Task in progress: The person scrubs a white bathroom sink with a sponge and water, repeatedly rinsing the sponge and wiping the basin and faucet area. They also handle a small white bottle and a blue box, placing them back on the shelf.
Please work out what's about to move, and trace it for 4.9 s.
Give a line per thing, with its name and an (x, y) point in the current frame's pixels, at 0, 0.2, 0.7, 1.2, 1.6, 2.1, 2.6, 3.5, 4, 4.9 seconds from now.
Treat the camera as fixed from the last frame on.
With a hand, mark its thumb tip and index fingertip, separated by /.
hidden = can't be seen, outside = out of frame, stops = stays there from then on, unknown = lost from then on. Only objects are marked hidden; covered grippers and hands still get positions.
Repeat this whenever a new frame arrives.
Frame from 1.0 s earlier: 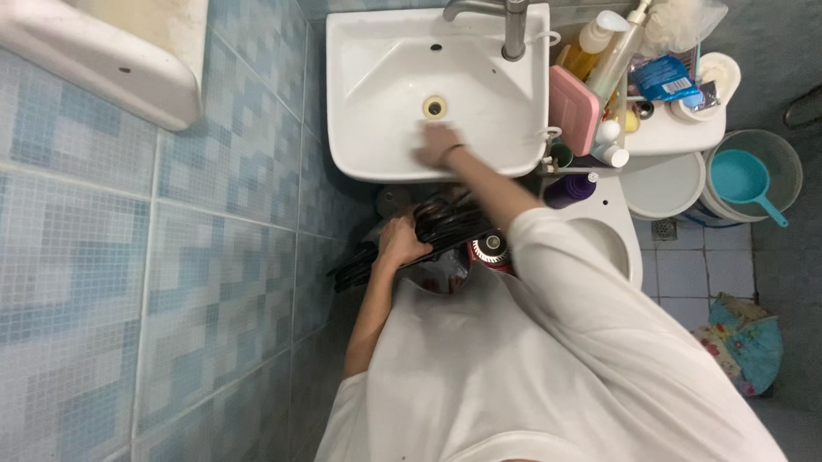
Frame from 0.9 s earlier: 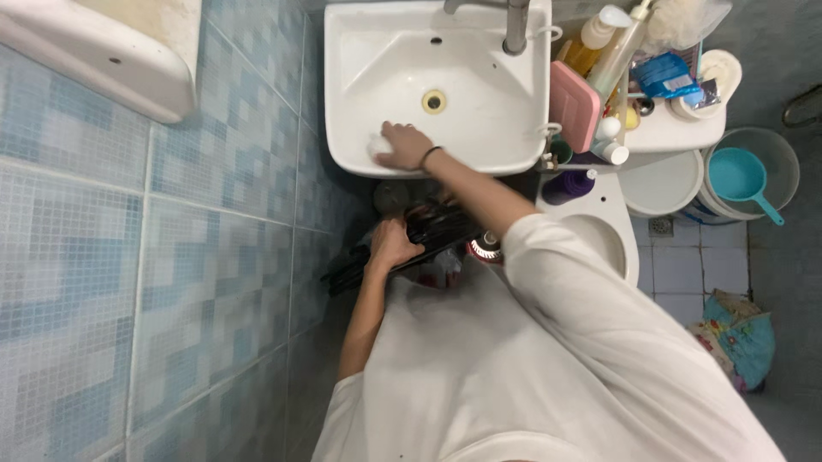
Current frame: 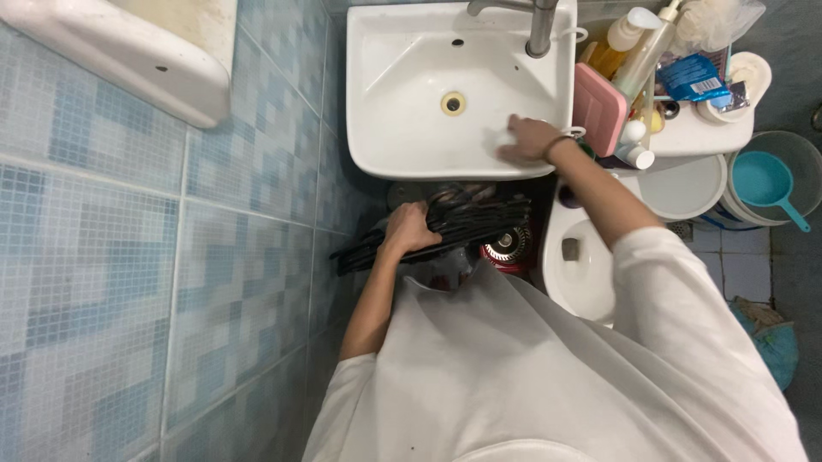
bundle of black clothes hangers: (434, 231) (429, 233) (438, 216) (439, 181) (444, 177) (442, 181) (444, 181) (436, 202) (402, 226) (389, 225)
small white sponge: (509, 137) (399, 142) (404, 121) (409, 102) (463, 69) (449, 76) (447, 67) (370, 102) (481, 123) (451, 140)
left hand: (435, 236)/(424, 218) (441, 234)/(430, 216) (438, 219)/(436, 196) (443, 194)/(445, 170) (446, 183)/(444, 166) (442, 182)/(440, 165) (446, 181)/(444, 165) (443, 207)/(433, 188) (422, 212)/(400, 204) (398, 192)/(386, 191)
right hand: (490, 156)/(504, 128) (383, 164)/(384, 128) (504, 128)/(509, 98) (409, 119)/(411, 86) (449, 84)/(454, 46) (448, 83)/(454, 50) (424, 79)/(444, 33) (360, 116)/(356, 72) (461, 143)/(471, 106) (441, 159)/(453, 123)

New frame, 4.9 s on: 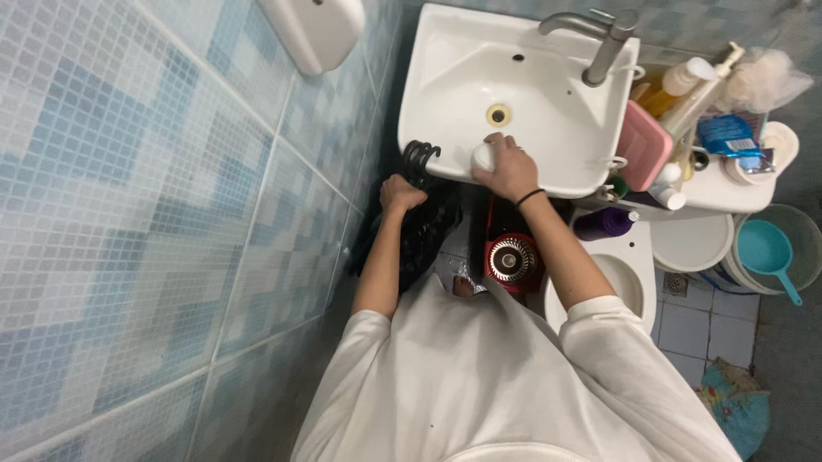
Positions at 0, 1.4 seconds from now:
bundle of black clothes hangers: (408, 228) (397, 216)
left hand: (421, 198)/(410, 195) (469, 182)/(450, 149)
right hand: (473, 172)/(490, 140) (533, 179)/(558, 159)

